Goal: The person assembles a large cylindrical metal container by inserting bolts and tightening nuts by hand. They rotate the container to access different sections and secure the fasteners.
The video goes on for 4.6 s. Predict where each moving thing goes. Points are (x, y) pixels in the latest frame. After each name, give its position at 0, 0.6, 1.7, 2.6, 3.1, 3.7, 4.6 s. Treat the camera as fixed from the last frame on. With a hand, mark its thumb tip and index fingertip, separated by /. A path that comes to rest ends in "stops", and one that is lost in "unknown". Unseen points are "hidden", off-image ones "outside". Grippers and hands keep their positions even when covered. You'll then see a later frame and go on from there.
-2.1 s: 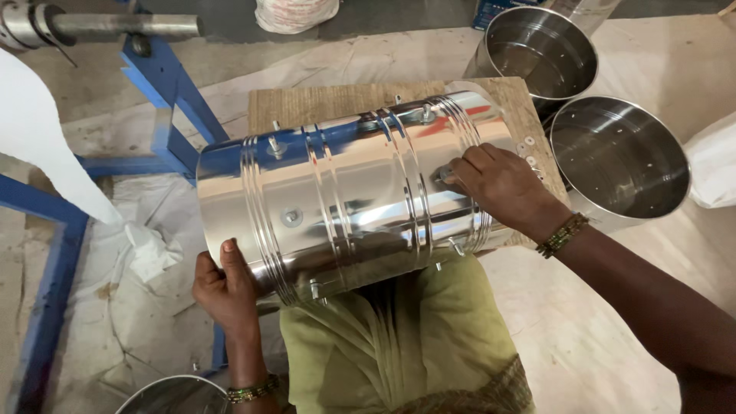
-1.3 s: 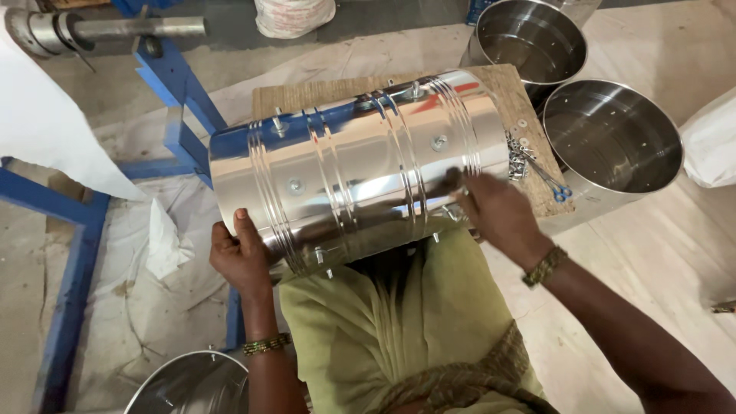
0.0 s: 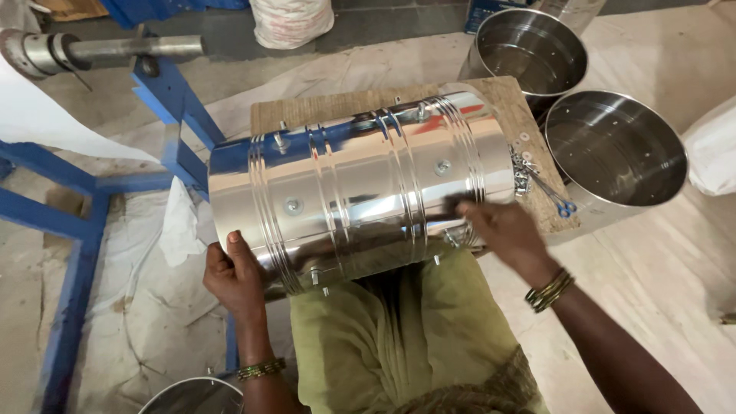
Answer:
ribbed stainless steel drum with bolts: (361, 193) (364, 198) (379, 210) (377, 212) (378, 219) (379, 213) (376, 213)
left hand: (232, 232)/(239, 260) (238, 207)/(229, 219) (234, 277)/(251, 283) (238, 267)/(245, 280) (248, 192)/(207, 178) (247, 228)/(235, 228) (239, 248)/(231, 246)
right hand: (467, 215)/(470, 216) (437, 170)/(454, 172) (466, 235)/(476, 238) (470, 184)/(458, 168) (462, 189)/(468, 173) (457, 194)/(479, 208) (465, 215)/(470, 220)

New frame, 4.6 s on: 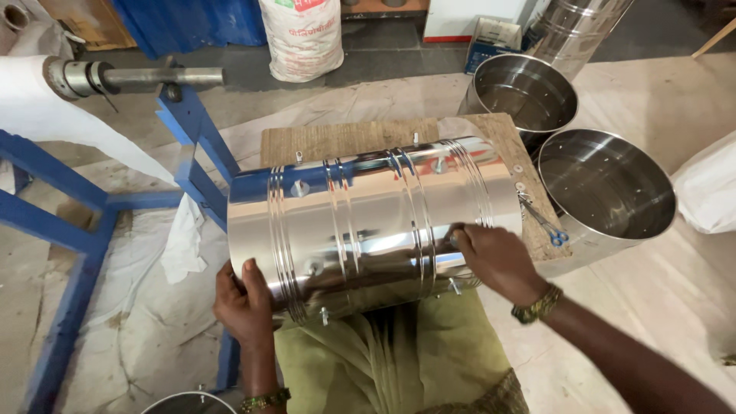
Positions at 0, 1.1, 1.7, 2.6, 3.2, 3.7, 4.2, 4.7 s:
left hand: (247, 259)/(239, 257) (255, 222)/(231, 227) (254, 226)/(243, 237) (257, 311)/(262, 320) (258, 234)/(239, 235) (261, 237)/(251, 244) (262, 238)/(252, 247) (256, 263)/(249, 263)
right hand: (457, 235)/(462, 240) (454, 228)/(459, 215) (456, 222)/(458, 214) (459, 275)/(468, 296) (461, 206)/(463, 199) (463, 226)/(459, 215) (451, 223)/(464, 215) (455, 230)/(462, 240)

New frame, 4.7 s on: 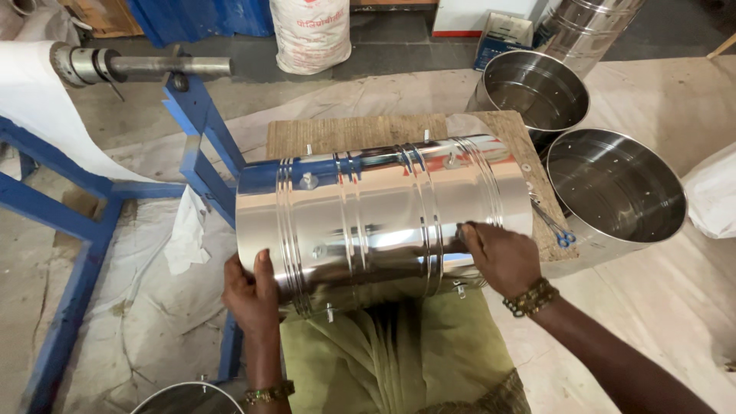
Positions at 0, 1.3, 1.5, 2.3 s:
left hand: (261, 253)/(254, 253) (257, 231)/(260, 255) stops
right hand: (466, 229)/(472, 240) (477, 219)/(465, 204) (476, 217)/(468, 206) (455, 215)/(464, 207)

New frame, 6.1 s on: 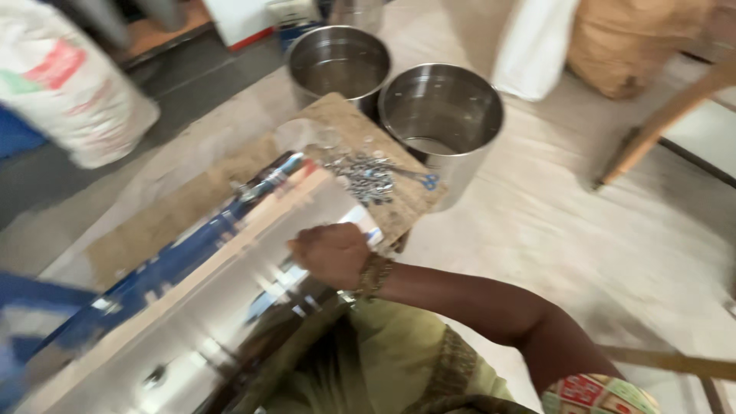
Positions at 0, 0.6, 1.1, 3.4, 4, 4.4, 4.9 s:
ribbed stainless steel drum with bolts: (207, 316) (231, 298) (231, 305) (233, 292) (232, 307) stops
right hand: (292, 247)/(306, 252) (342, 291)/(358, 290) (314, 251)/(314, 230) (394, 235)/(388, 226) (310, 243)/(293, 230) (316, 237)/(304, 225) (306, 244)/(309, 231)

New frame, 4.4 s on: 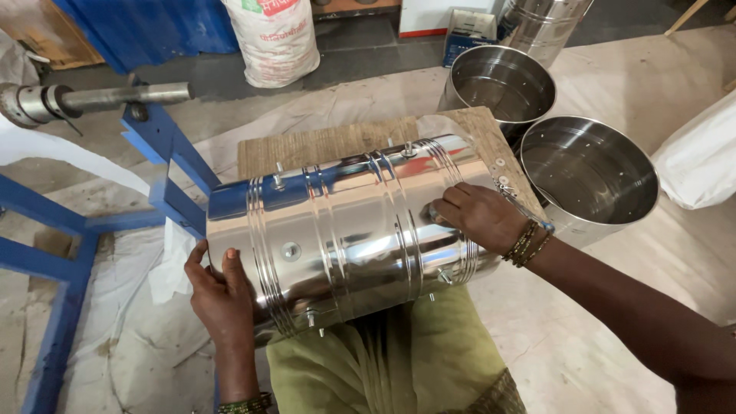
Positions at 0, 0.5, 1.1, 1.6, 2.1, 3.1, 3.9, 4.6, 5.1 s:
left hand: (232, 253)/(202, 246) (230, 257)/(202, 252) (260, 344)/(243, 336) (222, 265)/(200, 259) (228, 254)/(222, 258) (240, 331)/(243, 334) (255, 345)/(259, 333) (263, 336)/(264, 322) (250, 313)/(251, 301)
right hand: (442, 222)/(438, 207) (433, 223)/(441, 214) (453, 291)/(451, 266) (439, 228)/(436, 208) (442, 208)/(427, 199) (448, 281)/(446, 259) (433, 222)/(444, 213) (430, 219)/(447, 210) (436, 218)/(450, 216)

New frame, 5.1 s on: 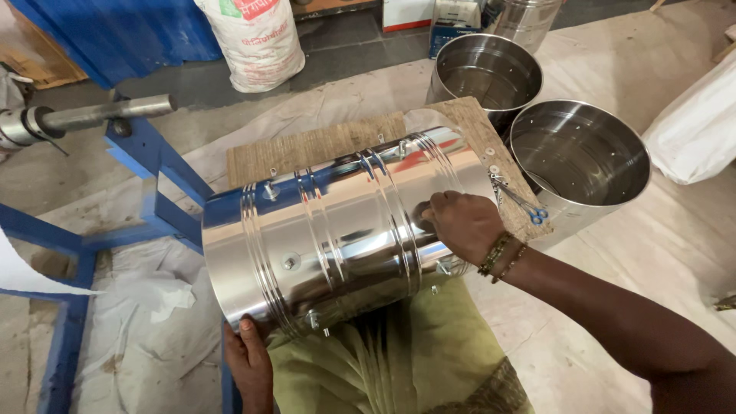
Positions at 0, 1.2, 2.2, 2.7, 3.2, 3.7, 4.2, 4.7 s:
ribbed stainless steel drum with bolts: (350, 232) (354, 244) (362, 250) (356, 233) (348, 230) (354, 243) (350, 243) (342, 236)
left hand: (246, 322)/(248, 310) (224, 293)/(223, 284) (231, 302)/(227, 298) (235, 294)/(231, 288) (230, 290)/(219, 281) (253, 356)/(251, 345) (216, 287)/(228, 296) (224, 310)/(235, 310)
right hand: (426, 213)/(441, 211) (431, 159)/(426, 140) (448, 211)/(461, 220) (445, 232)/(439, 211) (428, 211)/(440, 209) (455, 280)/(456, 258) (452, 273)/(450, 258) (426, 221)/(436, 217)

